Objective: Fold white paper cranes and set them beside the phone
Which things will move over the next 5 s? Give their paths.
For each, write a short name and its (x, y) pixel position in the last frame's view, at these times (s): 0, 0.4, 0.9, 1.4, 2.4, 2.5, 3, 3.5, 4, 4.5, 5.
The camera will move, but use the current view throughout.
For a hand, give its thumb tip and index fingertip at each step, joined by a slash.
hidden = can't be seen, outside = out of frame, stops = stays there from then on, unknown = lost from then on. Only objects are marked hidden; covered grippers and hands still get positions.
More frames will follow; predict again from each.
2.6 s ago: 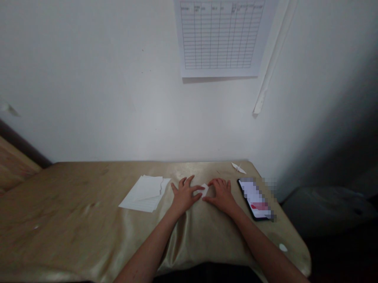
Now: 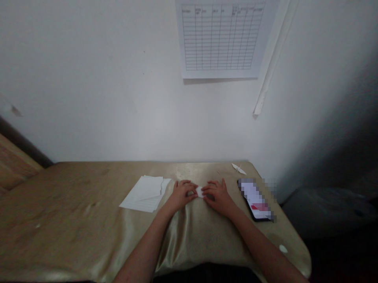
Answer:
left hand: (197, 197)/(197, 196) (198, 192)/(199, 191) stops

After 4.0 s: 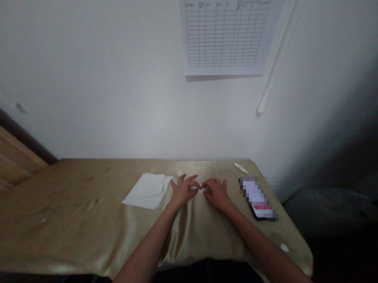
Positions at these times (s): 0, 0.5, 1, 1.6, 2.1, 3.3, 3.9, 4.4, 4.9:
left hand: (197, 190)/(200, 188) (197, 190)/(200, 188) (198, 189)/(200, 187) (202, 198)/(200, 191) (203, 202)/(200, 191) (198, 190)/(200, 189) (200, 197)/(199, 189) (202, 202)/(201, 190) (203, 200)/(201, 190)
right hand: (206, 192)/(202, 188) (211, 195)/(202, 188) (208, 190)/(203, 189) (208, 188)/(204, 189) (208, 189)/(204, 189) (208, 188)/(205, 188) (206, 198)/(206, 188) (206, 200)/(206, 189) (207, 194)/(205, 187)

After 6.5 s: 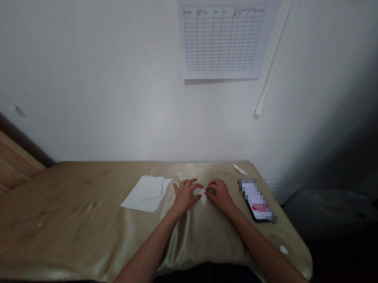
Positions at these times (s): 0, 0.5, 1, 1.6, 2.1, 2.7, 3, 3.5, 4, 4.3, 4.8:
left hand: (199, 195)/(203, 188) (199, 195)/(202, 190) (201, 197)/(203, 192) stops

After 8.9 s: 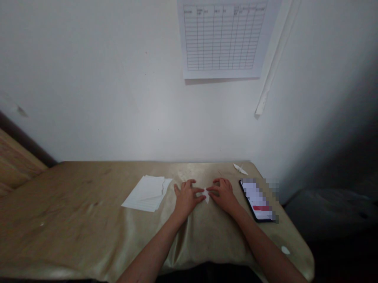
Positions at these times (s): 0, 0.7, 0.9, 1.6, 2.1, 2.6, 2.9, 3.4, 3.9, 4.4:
left hand: (204, 198)/(204, 191) (204, 193)/(202, 193) (202, 194)/(202, 193) (202, 196)/(204, 191) (202, 197)/(204, 191) (204, 200)/(205, 198) stops
right hand: (211, 193)/(207, 190) (210, 193)/(207, 190) (211, 193)/(207, 190) (210, 193)/(207, 191) (213, 194)/(208, 195) (212, 199)/(207, 198) (210, 202)/(208, 199) (211, 201)/(208, 198) (211, 197)/(208, 198) (212, 196)/(207, 196)

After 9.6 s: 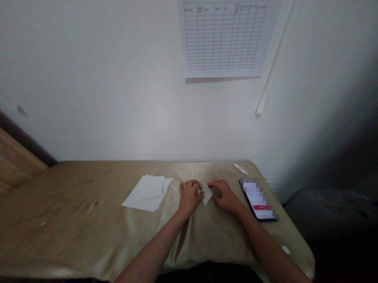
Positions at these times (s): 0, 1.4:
left hand: (201, 193)/(202, 190) (207, 203)/(202, 190)

